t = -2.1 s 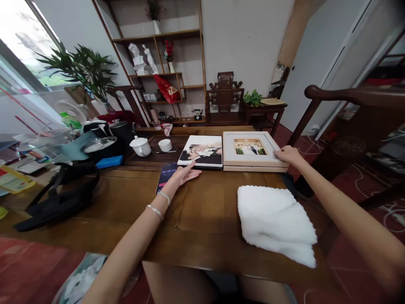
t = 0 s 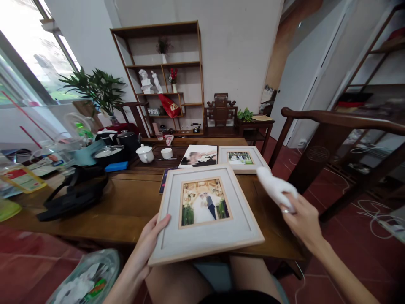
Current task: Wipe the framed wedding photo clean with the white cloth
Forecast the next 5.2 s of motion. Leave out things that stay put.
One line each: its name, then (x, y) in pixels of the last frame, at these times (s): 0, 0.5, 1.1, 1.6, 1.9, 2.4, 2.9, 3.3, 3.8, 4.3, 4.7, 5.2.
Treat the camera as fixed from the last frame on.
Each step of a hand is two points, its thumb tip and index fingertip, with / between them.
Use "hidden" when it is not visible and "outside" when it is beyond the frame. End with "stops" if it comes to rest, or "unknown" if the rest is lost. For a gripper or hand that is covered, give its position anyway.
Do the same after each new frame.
wood-framed wedding photo with golden backdrop: (204, 205) (224, 206) (222, 203) (222, 205) (222, 204) (219, 204) (222, 203) (219, 202) (220, 203) stops
white cloth: (276, 187) (258, 199) (258, 201) (260, 202) (258, 179) (243, 213) (246, 180) (242, 218) (231, 212) (238, 187) (240, 217) (217, 226)
left hand: (174, 215)/(175, 211) (197, 209)/(196, 208) (195, 204)/(194, 187) (197, 200)/(204, 188) (200, 200)/(204, 189) (197, 200)/(204, 188) (196, 199)/(205, 190) (196, 200)/(205, 191) (196, 200)/(205, 190) (196, 200)/(205, 190) (196, 200)/(204, 190) (194, 196)/(200, 188)
right hand: (282, 204)/(275, 198) (264, 218)/(251, 213) (265, 220)/(249, 213) (266, 220)/(251, 216) (256, 196)/(245, 192) (238, 223)/(226, 215) (241, 195)/(230, 189) (242, 235)/(225, 229) (224, 226)/(213, 220) (229, 199)/(221, 192) (230, 234)/(218, 228) (197, 243)/(198, 240)

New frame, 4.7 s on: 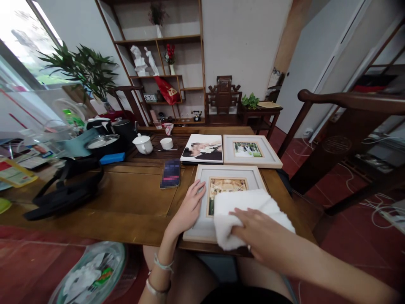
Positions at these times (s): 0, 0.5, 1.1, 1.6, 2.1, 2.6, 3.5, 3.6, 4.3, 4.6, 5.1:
white cloth: (250, 216) (225, 225) (260, 178) (260, 172) (258, 210) (248, 200) (250, 173) (258, 171) (261, 171) (262, 199) (267, 167)
right hand: (244, 240)/(229, 232) (206, 250)/(206, 245) (261, 197)/(245, 190) (262, 191)/(248, 186) (260, 234)/(242, 222) (252, 216)/(232, 210) (245, 184)/(234, 182) (253, 182)/(240, 180) (260, 181)/(245, 178) (263, 221)/(239, 214) (281, 183)/(258, 175)

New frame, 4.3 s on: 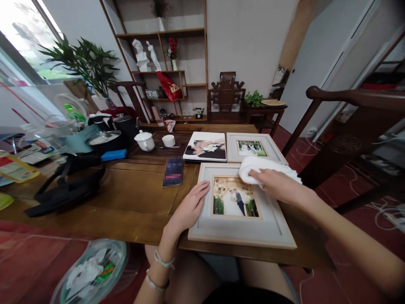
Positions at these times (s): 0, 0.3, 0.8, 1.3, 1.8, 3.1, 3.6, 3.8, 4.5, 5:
white cloth: (268, 171) (268, 200) (274, 168) (270, 215) (256, 174) (259, 174) (257, 225) (255, 198) (249, 215) (250, 191)
right hand: (267, 181)/(250, 178) (270, 224)/(244, 215) (288, 184)/(264, 175) (283, 240)/(250, 232) (258, 193)/(239, 185) (257, 194)/(241, 180) (250, 268)/(233, 242) (249, 228)/(234, 212) (254, 248)/(232, 241) (246, 216)/(230, 208)

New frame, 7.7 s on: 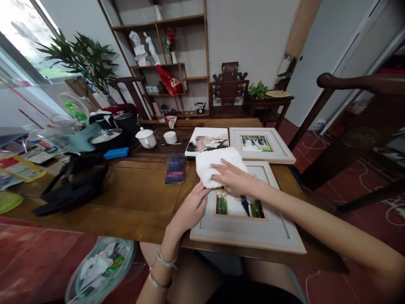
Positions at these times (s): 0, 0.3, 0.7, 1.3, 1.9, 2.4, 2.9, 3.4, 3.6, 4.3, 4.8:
white cloth: (220, 166) (254, 169) (271, 219) (260, 166) (263, 203) (260, 179) (264, 178) (262, 234) (254, 212) (262, 239) (253, 168)
right hand: (225, 183)/(212, 178) (264, 183)/(249, 186) (273, 241)/(248, 231) (262, 185)/(244, 177) (269, 232)/(242, 219) (259, 200)/(241, 190) (257, 200)/(241, 186) (258, 277)/(236, 256) (256, 244)/(235, 230) (265, 281)/(243, 272) (247, 188)/(232, 178)

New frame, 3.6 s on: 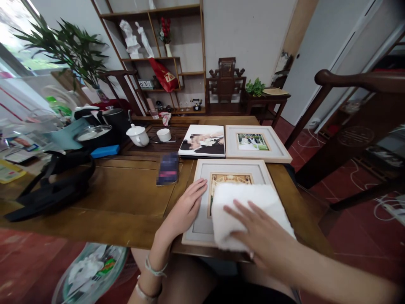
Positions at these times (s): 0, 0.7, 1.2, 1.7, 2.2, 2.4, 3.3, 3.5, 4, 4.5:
white cloth: (249, 215) (257, 244) (248, 168) (267, 198) (236, 207) (233, 210) (233, 236) (305, 240) (223, 156) (262, 161)
right hand: (250, 248)/(229, 234) (259, 290)/(236, 281) (242, 189)/(227, 178) (266, 223)/(243, 212) (221, 236)/(212, 223) (215, 241)/(208, 227) (205, 269)/(210, 258) (278, 267)/(271, 269) (218, 175)/(214, 171) (255, 177)/(248, 178)

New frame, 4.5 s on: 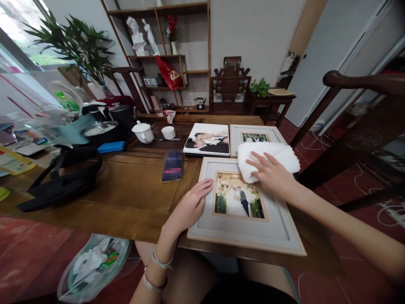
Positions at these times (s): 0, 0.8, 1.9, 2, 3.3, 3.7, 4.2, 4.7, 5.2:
white cloth: (267, 160) (281, 163) (265, 215) (266, 223) (253, 175) (258, 213) (252, 212) (250, 172) (233, 216)
right hand: (259, 176)/(253, 177) (276, 180)/(267, 181) (273, 231)/(243, 219) (275, 253)/(242, 239) (253, 198)/(233, 188) (262, 246)/(233, 231) (257, 243)/(227, 233) (243, 192)/(228, 182) (220, 249)/(211, 236)

